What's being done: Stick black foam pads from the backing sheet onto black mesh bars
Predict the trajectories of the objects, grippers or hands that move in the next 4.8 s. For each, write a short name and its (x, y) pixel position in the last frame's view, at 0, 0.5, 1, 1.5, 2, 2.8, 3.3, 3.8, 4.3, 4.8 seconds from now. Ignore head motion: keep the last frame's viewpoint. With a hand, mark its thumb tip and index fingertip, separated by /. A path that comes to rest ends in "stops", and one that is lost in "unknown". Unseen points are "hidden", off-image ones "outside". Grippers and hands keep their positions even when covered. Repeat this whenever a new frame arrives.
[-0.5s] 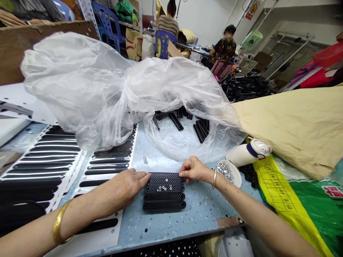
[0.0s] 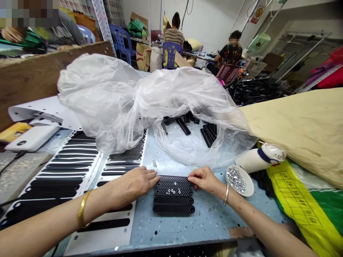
right hand: (187, 179)/(187, 183) (192, 175)/(187, 180) (190, 194)/(178, 189) (204, 194)/(190, 186) (204, 199)/(189, 187) (200, 196)/(188, 188) (201, 196)/(188, 188) (196, 192)/(188, 186) (192, 200)/(179, 191) (203, 202)/(188, 191)

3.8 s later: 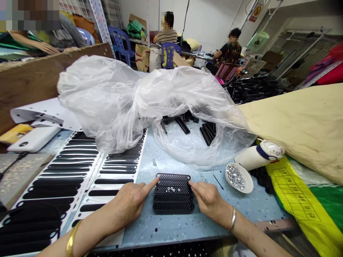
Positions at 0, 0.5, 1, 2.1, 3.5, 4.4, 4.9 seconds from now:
left hand: (139, 196)/(160, 179) (144, 197)/(165, 187) (146, 197)/(168, 188) (145, 195)/(166, 186) (138, 204)/(158, 190) (138, 205)/(158, 189) (143, 204)/(161, 188)
right hand: (195, 189)/(187, 184) (192, 198)/(178, 189) (202, 199)/(188, 189) (202, 203)/(188, 190) (204, 200)/(187, 192) (202, 200)/(188, 193) (197, 198)/(187, 191)

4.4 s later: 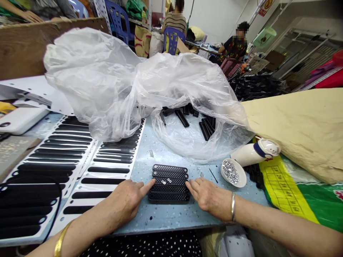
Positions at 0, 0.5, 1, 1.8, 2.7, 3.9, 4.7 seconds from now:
left hand: (133, 194)/(154, 180) (138, 193)/(157, 179) (137, 192)/(157, 178) (138, 193)/(155, 180) (146, 191)/(159, 180) stops
right hand: (197, 192)/(184, 184) (193, 190)/(183, 183) (191, 182)/(187, 180) (185, 181)/(188, 183) (184, 181)/(188, 182) (193, 187)/(184, 182) (192, 188)/(185, 182)

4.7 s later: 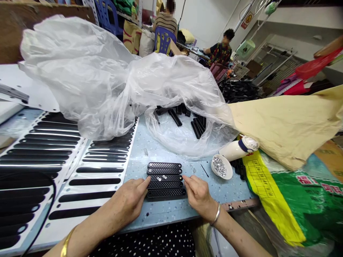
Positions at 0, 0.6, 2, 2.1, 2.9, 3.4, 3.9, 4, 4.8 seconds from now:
left hand: (144, 189)/(154, 178) (144, 189)/(156, 178) (146, 194)/(158, 186) (143, 198)/(159, 187) (137, 197)/(153, 187) (135, 198)/(151, 187) (133, 199)/(149, 188) (134, 199)/(150, 188) (143, 192)/(153, 190)
right hand: (187, 182)/(180, 178) (186, 183)/(180, 182) (177, 187)/(171, 186) (177, 188)/(169, 186) (193, 195)/(180, 186) (187, 202)/(182, 185) (185, 202)/(184, 185) (184, 201)/(184, 185) (186, 196)/(179, 184)

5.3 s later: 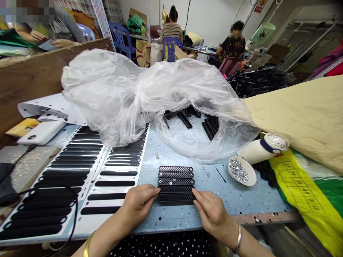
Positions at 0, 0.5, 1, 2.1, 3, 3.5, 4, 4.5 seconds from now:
black foam pad: (103, 210) (103, 210) (103, 210) (103, 210) (103, 210) (103, 210) (103, 210) (102, 225)
left hand: (156, 193)/(164, 193) (157, 192)/(162, 193) (170, 183)/(168, 191) (164, 203)/(171, 197) (162, 202)/(171, 198) (159, 204)/(169, 198) (157, 206)/(165, 202) outside/(108, 230)
right hand: (198, 202)/(190, 189) (199, 201)/(190, 190) (178, 180)/(177, 186) (184, 198)/(181, 202) (211, 212)/(196, 195) (210, 215)/(194, 195) (202, 207)/(194, 196) (131, 243)/(118, 239)

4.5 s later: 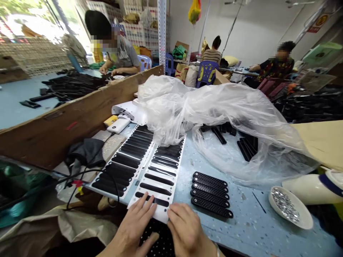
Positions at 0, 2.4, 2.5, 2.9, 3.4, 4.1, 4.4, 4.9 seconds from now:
black foam pad: (152, 199) (190, 219) (197, 216) (217, 216) (212, 211) (202, 208) stops
black mesh bar: (212, 208) (212, 208) (212, 208) (212, 208) (206, 211) (200, 211) stops
left hand: (151, 227)/(156, 205) (186, 205)/(180, 209) (191, 203)/(185, 209) (192, 202)/(189, 198) (191, 202)/(193, 199) (189, 204)/(192, 200) (189, 204)/(192, 200) (190, 203)/(195, 201)

